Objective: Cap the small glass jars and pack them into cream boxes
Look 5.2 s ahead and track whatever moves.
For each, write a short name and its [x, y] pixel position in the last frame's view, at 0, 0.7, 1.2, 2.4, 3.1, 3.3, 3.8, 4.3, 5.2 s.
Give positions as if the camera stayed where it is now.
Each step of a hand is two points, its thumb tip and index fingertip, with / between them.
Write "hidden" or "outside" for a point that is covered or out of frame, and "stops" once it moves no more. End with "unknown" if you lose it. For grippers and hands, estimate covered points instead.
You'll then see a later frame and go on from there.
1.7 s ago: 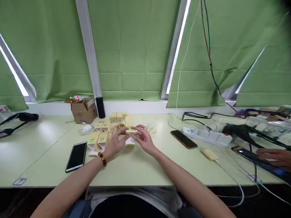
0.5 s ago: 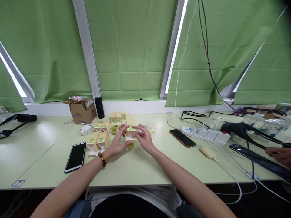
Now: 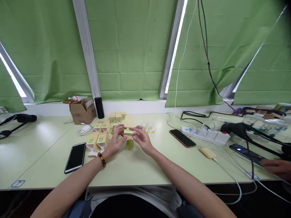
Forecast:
small cream box: [128, 132] [128, 133] [128, 132] [128, 132] [126, 127] [125, 131] [120, 130] [126, 139] [125, 141]
small green jar: [130, 145] [130, 145] [130, 145] [130, 145] [130, 145] [130, 145] [130, 144] [136, 138] [136, 138]
left hand: [127, 136]/[127, 129] [126, 134]/[126, 130] [127, 135]/[126, 131] [128, 136]/[125, 132] [127, 134]/[121, 127] [130, 137]/[122, 128] [122, 133]/[118, 123] [121, 137]/[122, 126] [122, 132]/[125, 129]
right hand: [133, 136]/[130, 129] [131, 139]/[129, 130] [132, 136]/[129, 130] [131, 137]/[130, 131] [130, 138]/[135, 124] [130, 139]/[132, 126] [132, 148]/[129, 135] [138, 142]/[136, 131] [138, 140]/[136, 135]

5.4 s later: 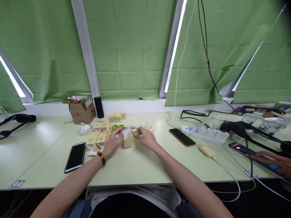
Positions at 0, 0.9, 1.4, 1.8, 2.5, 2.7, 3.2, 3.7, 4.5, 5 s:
small green jar: [136, 134] [133, 132] [131, 138] [130, 140] [129, 141] [129, 141] [129, 141] [129, 141] hidden hidden
left hand: [123, 132]/[125, 128] [123, 137]/[127, 128] [122, 138]/[127, 129] [123, 138]/[128, 129] [122, 138]/[128, 129] [122, 138]/[127, 128] [123, 135]/[127, 128] [127, 137]/[124, 131] [127, 137]/[127, 137] [125, 138]/[125, 137]
right hand: [138, 136]/[137, 133] [133, 135]/[134, 131] [132, 142]/[131, 138] [132, 137]/[130, 138] [131, 138]/[129, 139] [133, 133]/[133, 134] [134, 134]/[135, 131] [131, 136]/[133, 131] [134, 137]/[133, 136] [133, 139]/[132, 139]

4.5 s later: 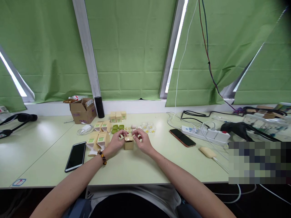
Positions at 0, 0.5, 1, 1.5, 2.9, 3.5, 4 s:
small cream box: [129, 143] [129, 143] [129, 144] [129, 143] [130, 140] [133, 141] [131, 118]
left hand: [127, 137]/[127, 137] [125, 138]/[126, 137] [124, 140]/[126, 141] [122, 142]/[126, 144] [120, 137]/[123, 137] [131, 145]/[136, 135] [128, 118]/[133, 116]
right hand: [134, 137]/[133, 136] [133, 139]/[133, 139] [134, 140]/[133, 141] [134, 142]/[133, 144] [138, 144]/[138, 143] stops

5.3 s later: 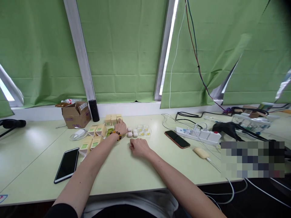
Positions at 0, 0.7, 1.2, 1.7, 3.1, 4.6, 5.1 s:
small green jar: [109, 133] hidden hidden [110, 134] [125, 138] [115, 128] [115, 128]
left hand: [125, 130]/[123, 124] [121, 124]/[121, 121] unknown
right hand: [132, 147]/[133, 146] [133, 147]/[133, 146] [132, 147]/[133, 147] [131, 147]/[133, 147] [130, 137]/[128, 142] [129, 135]/[127, 135] [126, 133]/[124, 134]

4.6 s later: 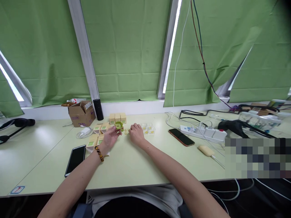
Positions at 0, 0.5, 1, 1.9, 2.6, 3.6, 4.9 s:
small green jar: [119, 126] [119, 126] [120, 127] [125, 129] [127, 132] [128, 135] [129, 133]
left hand: [116, 127]/[118, 127] [117, 127]/[118, 128] [118, 128]/[120, 129] [126, 133]/[126, 127] [129, 137]/[128, 128] [130, 139]/[130, 131] [126, 132]/[126, 133]
right hand: [132, 133]/[131, 134] [130, 131]/[128, 132] [134, 129]/[136, 128] [132, 131]/[133, 130] [132, 133]/[129, 132] [132, 134]/[130, 137] [132, 137]/[128, 130]

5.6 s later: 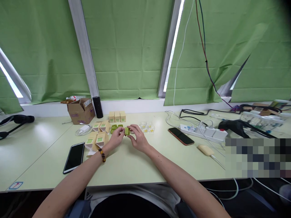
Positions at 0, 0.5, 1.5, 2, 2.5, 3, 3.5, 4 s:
left hand: [126, 130]/[125, 133] [126, 130]/[125, 133] [120, 128]/[120, 127] [128, 135]/[128, 127] stops

